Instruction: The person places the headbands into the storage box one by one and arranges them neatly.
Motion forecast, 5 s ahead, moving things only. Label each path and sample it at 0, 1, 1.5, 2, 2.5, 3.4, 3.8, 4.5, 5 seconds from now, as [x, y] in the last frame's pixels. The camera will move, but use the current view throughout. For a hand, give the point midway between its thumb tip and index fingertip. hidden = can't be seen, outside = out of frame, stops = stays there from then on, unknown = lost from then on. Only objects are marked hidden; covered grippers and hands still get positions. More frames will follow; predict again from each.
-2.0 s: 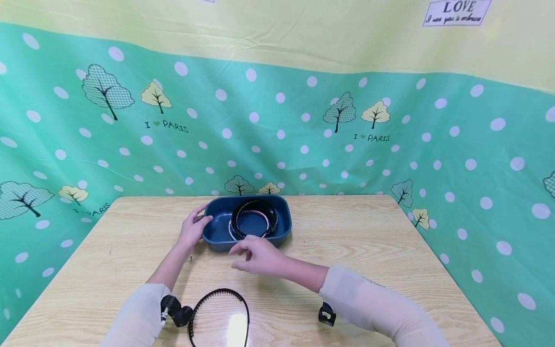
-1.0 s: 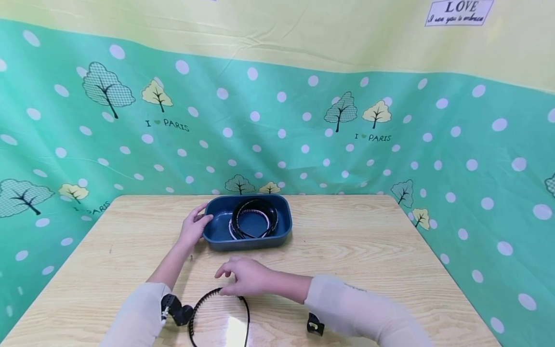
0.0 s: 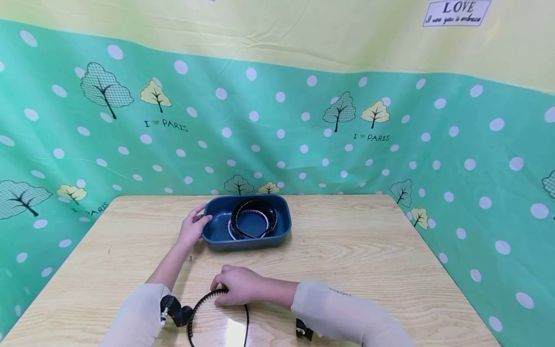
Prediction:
black toothed headband: [219, 317] [220, 316] [226, 313] [230, 310] [234, 305] [238, 294] [241, 287] [245, 274] [250, 265]
right hand: [209, 301] [212, 297] [220, 289] [225, 283] [229, 276] [235, 264] [238, 259] [244, 248] [251, 238]

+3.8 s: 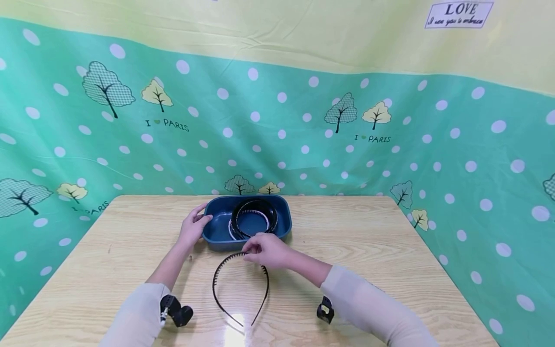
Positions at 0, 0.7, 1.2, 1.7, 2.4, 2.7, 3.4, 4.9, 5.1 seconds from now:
black toothed headband: [241, 287] [245, 274] [250, 265] [255, 252] [260, 240] [262, 235] [263, 227] [258, 214] [258, 213]
right hand: [239, 259] [245, 248] [252, 238] [259, 227] [265, 216] [267, 212] [270, 207] [271, 196] [271, 196]

